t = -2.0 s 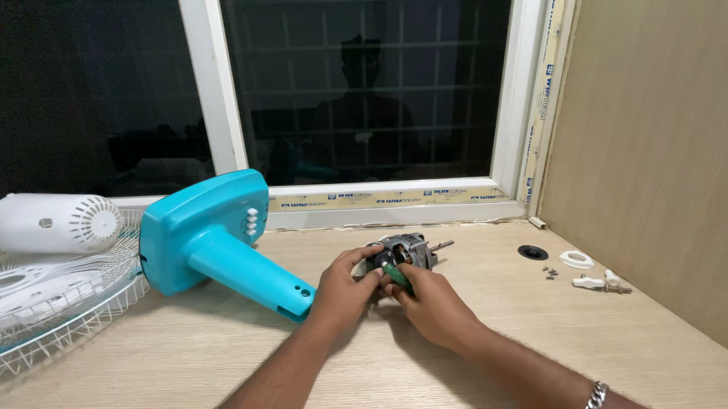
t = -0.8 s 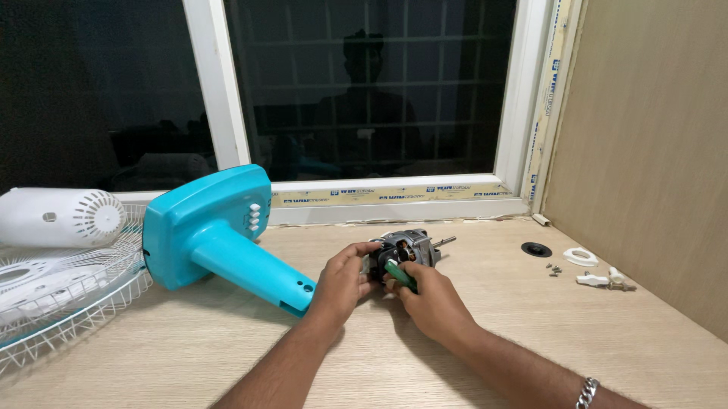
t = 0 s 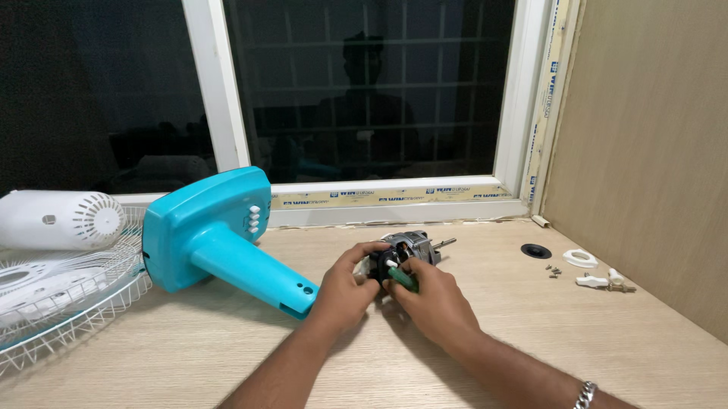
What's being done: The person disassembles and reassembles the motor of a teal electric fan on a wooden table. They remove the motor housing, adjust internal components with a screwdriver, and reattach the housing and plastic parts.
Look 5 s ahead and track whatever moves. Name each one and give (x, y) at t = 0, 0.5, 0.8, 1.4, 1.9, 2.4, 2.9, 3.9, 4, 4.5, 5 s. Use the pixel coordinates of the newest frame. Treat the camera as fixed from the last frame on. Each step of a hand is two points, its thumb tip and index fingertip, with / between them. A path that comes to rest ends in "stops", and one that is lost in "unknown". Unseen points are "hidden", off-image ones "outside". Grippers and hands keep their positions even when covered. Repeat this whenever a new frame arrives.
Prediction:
green screwdriver: (399, 276) (448, 248) (426, 282) (421, 290) (416, 292) (414, 294) (410, 291) (406, 297) (406, 296) (410, 300) (415, 296)
left hand: (373, 289)/(385, 249) (390, 294)/(391, 247) (381, 288)/(384, 245) (385, 289)/(386, 245) (380, 286)/(382, 244) (379, 287)/(381, 244) (378, 286)/(383, 244) (383, 292)/(382, 245) stops
right hand: (393, 285)/(399, 282) (432, 249)/(431, 259) (412, 289)/(421, 284) (412, 301)/(416, 289) (411, 304)/(411, 291) (407, 304)/(408, 291) (409, 300)/(416, 286) (404, 304)/(418, 300) (404, 302)/(418, 301) (407, 307)/(415, 306) (407, 303)/(416, 298)

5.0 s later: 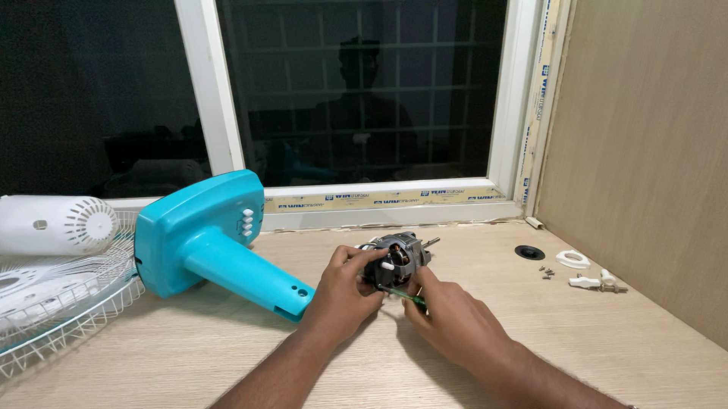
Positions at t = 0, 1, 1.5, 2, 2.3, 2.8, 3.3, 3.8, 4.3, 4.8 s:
green screwdriver: (414, 299) (403, 296) (404, 299) (412, 300) (408, 300) (400, 301) (408, 311) (404, 302) (413, 312) (432, 325)
right hand: (407, 306)/(415, 300) (410, 293)/(415, 310) (409, 305)/(411, 313) (408, 304)/(406, 310) (403, 302)/(413, 310) (397, 301)/(398, 313) (394, 295)/(391, 313) (396, 301)/(402, 313) (394, 296)/(394, 313) (396, 291)/(403, 301)

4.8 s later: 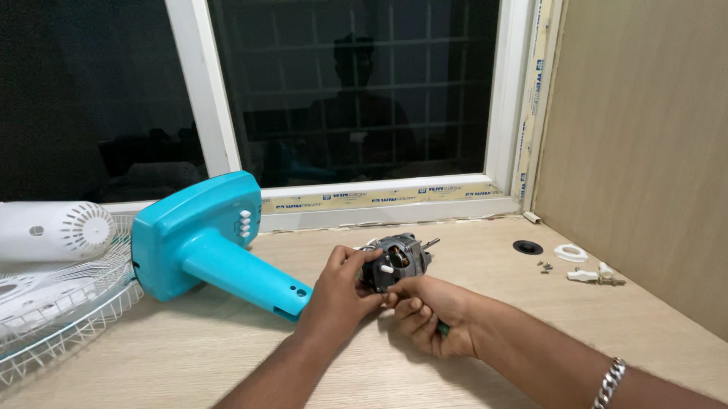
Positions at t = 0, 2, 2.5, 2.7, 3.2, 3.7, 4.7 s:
green screwdriver: (430, 319) hidden hidden hidden (452, 217) (441, 248) (431, 267)
right hand: (393, 286)/(400, 296) outside (628, 23)/(615, 10) (595, 55)/(582, 40) (448, 224)/(434, 215) (430, 254)/(429, 243) (416, 273)/(421, 259)

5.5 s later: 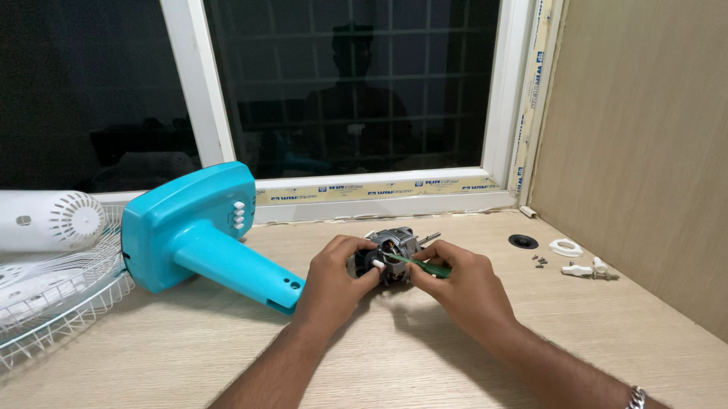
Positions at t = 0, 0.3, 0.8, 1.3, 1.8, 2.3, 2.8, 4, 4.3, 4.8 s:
green screwdriver: (425, 266) (425, 265) (426, 267) (419, 257) (418, 258) (419, 261) (422, 262) (445, 246) (454, 234) (451, 246)
left hand: (378, 272)/(374, 248) (377, 273)/(373, 249) (377, 274)/(374, 250) (378, 274)/(377, 249) (381, 276)/(378, 251) (381, 276)/(378, 252) (382, 276)/(373, 250) (403, 282)/(381, 245) (408, 286)/(379, 233) (418, 295)/(394, 243)
right hand: (412, 272)/(419, 267) (413, 272)/(421, 270) (412, 272)/(419, 268) (416, 265)/(426, 255) (413, 263)/(430, 265) (409, 259)/(424, 265) (411, 263)/(425, 266) (432, 255)/(436, 250) (444, 245)/(444, 239) (440, 261)/(448, 251)

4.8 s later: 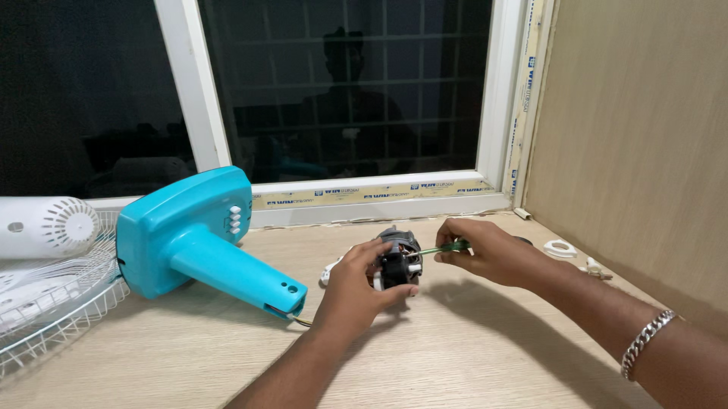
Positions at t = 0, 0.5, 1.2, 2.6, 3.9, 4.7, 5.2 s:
green screwdriver: (447, 247) (431, 256) hidden (433, 267) (563, 285) (573, 291) (580, 296)
teal fan base: (197, 243) (197, 243) (197, 243) (197, 243) (197, 243) (197, 243) (212, 241)
left hand: (415, 295)/(391, 244) (389, 285)/(380, 242) (374, 277)/(375, 251) (370, 290)/(369, 248) (360, 232)/(361, 233) (255, 236)/(227, 222) (259, 254)/(209, 272)
right hand: (437, 261)/(444, 251) (421, 265)/(421, 264) (398, 268)/(398, 279) (402, 279)/(411, 241) (540, 271)/(541, 256) (491, 249)/(504, 243) (394, 295)/(409, 217)

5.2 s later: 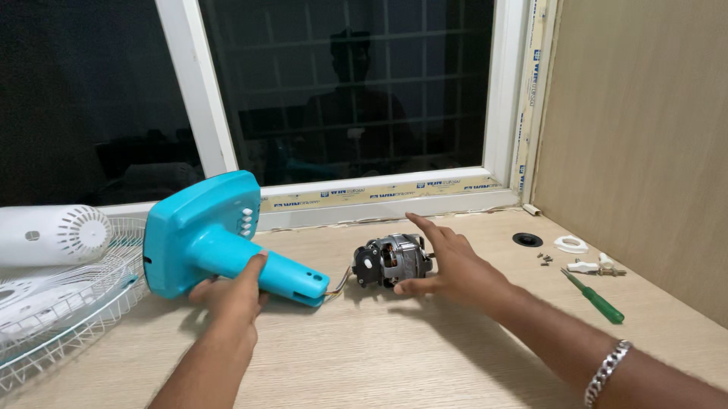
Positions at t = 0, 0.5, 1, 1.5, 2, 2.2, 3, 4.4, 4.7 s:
left hand: (264, 257)/(215, 276) (267, 255)/(202, 275) (313, 245)/(287, 222) (404, 259)/(376, 232) (380, 243)/(353, 230) (373, 237)/(353, 234) (343, 252)/(342, 233) (375, 288)/(372, 258) (371, 286)/(369, 259)
right hand: (397, 296)/(411, 218) (406, 292)/(409, 234) (418, 269)/(428, 233) (447, 236)/(451, 222) (441, 235)/(456, 232) (446, 230)/(461, 239) (399, 272)/(416, 233) (417, 297)/(418, 246) (418, 294)/(418, 248)

